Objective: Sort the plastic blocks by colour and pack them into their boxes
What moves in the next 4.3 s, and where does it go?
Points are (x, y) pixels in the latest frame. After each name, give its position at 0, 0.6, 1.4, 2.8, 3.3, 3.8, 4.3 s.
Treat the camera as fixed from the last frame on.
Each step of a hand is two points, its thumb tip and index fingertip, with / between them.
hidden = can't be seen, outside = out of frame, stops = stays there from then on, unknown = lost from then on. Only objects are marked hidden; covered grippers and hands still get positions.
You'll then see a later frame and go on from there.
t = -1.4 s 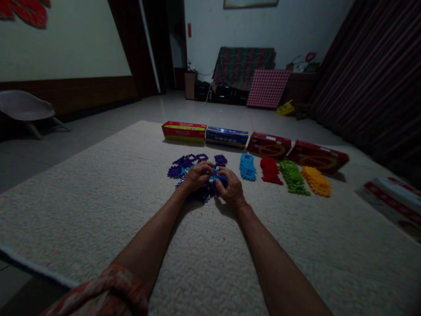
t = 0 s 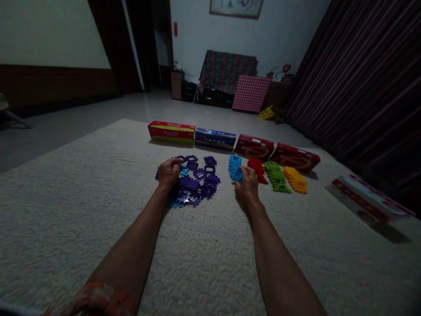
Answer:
light blue plastic block: (184, 172) (185, 171) (191, 161) (201, 177) (201, 177) (208, 171) (200, 170)
left hand: (177, 165)/(182, 161) (180, 176)/(187, 172) (182, 169)/(191, 162) (201, 173)/(202, 166) (204, 177)/(208, 169) (202, 172)/(203, 166) (178, 165)/(184, 160)
right hand: (239, 182)/(238, 167) (231, 180)/(225, 171) (220, 185)/(212, 177) (205, 185)/(204, 169) (199, 186)/(201, 170) (220, 182)/(216, 169) (207, 176)/(203, 172)

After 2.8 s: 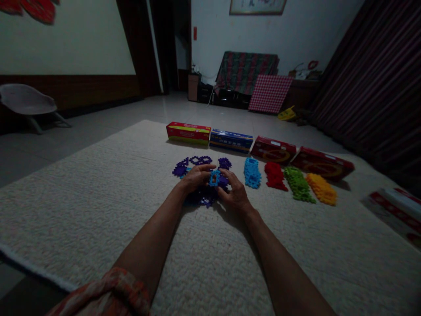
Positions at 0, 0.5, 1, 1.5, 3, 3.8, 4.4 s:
light blue plastic block: (214, 178) (215, 178) (223, 173) (214, 171) (238, 195) (255, 183) (253, 183)
left hand: (215, 174)/(216, 167) (218, 179)/(222, 171) (216, 173)/(217, 168) (192, 165)/(198, 160) (193, 166)/(198, 161) (186, 164)/(191, 158) (192, 175)/(194, 167)
right hand: (219, 187)/(218, 170) (213, 187)/(215, 171) (234, 185)/(230, 171) (220, 178)/(216, 173) (246, 201)/(233, 189) (254, 188)/(253, 173) (227, 197)/(220, 186)

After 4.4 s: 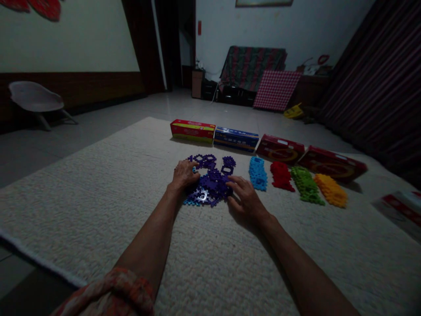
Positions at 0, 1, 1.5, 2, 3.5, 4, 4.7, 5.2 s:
light blue plastic block: (195, 170) (198, 161) (216, 179) (211, 179) (228, 179) (230, 186) (260, 183) (259, 184)
left hand: (197, 173)/(198, 166) (198, 159)/(200, 156) (217, 166)/(217, 165) (209, 164)/(214, 163) (225, 174)/(223, 177) (228, 179)/(227, 181) (194, 158)/(194, 160) (195, 178)/(199, 177)
right hand: (231, 196)/(225, 185) (223, 199)/(218, 187) (228, 190)/(224, 186) (231, 189)/(226, 186) (234, 187)/(232, 180) (230, 190)/(227, 180) (258, 189)/(258, 173) (237, 195)/(231, 183)

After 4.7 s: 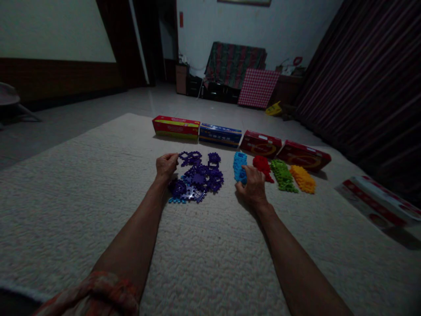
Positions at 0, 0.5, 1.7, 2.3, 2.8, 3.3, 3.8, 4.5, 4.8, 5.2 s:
light blue plastic block: hidden (184, 184) (184, 184) (178, 173) (174, 157) (178, 163) (228, 180) (230, 171) (231, 170) (230, 165)
light blue plastic block: (177, 200) (177, 200) (177, 200) (177, 200) (176, 202) (176, 203) (246, 196) (252, 188) stops
pile of purple plastic blocks: (198, 178) (198, 178) (192, 172) stops
left hand: (179, 155)/(179, 157) (180, 176)/(184, 175) (188, 175)/(190, 174) (177, 168)/(179, 168) (174, 160)/(175, 159) (177, 159)/(178, 158) (221, 178)/(225, 179) (225, 170)/(227, 168) (225, 170)/(227, 167) (224, 165)/(226, 160)
right hand: (241, 182)/(241, 167) (221, 190)/(216, 178) (206, 184)/(201, 176) (193, 193)/(191, 194) (182, 205)/(179, 206) (183, 207)/(179, 206) (254, 194)/(250, 196) (255, 189)/(254, 181) (256, 193)/(254, 185) (256, 189)/(251, 179)

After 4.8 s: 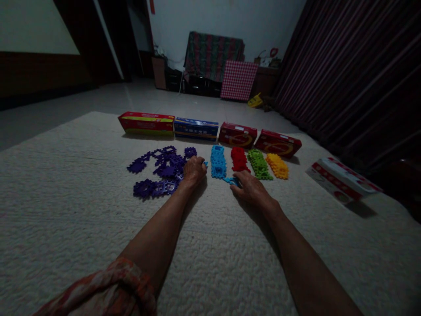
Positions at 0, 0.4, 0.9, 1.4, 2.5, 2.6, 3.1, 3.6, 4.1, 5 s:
light blue plastic block: (205, 164) (204, 159) (206, 158) (217, 167) (219, 169) stops
light blue plastic block: (232, 181) (230, 179) (216, 173) (218, 175) stops
left hand: (202, 164)/(204, 161) (200, 160)/(202, 154) (200, 158)/(205, 152) (214, 159)/(214, 153) (220, 163)/(221, 161) (220, 164)/(221, 161) (218, 168)/(222, 162) (220, 171)/(223, 165) (208, 161)/(212, 156) (167, 150)/(172, 144)
right hand: (233, 185)/(232, 177) (233, 181)/(227, 171) (221, 178)/(215, 168) (226, 173)/(223, 163) (224, 172)/(221, 171) (222, 173)/(219, 172) (225, 170)/(224, 167) (223, 176)/(224, 176) (223, 177)/(224, 178) (207, 193)/(203, 194)

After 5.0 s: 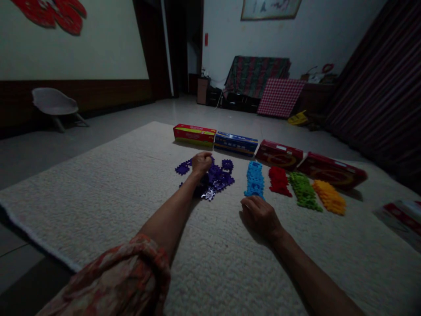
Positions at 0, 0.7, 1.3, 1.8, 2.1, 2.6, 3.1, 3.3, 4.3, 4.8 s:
pile of purple plastic blocks: (209, 177) (207, 177) (209, 175) (210, 176) (211, 176) (218, 176) (219, 174) (217, 175) (212, 175) (210, 180)
left hand: (209, 159)/(213, 155) (198, 163)/(199, 163) unknown
right hand: (244, 207)/(240, 207) (213, 198)/(218, 181) (202, 207)/(196, 196) (193, 213)/(191, 208) (198, 207)/(196, 202) (215, 198)/(211, 191) (214, 195)/(215, 182) (211, 185)/(218, 173) (219, 168)/(224, 163) (218, 165)/(224, 163)

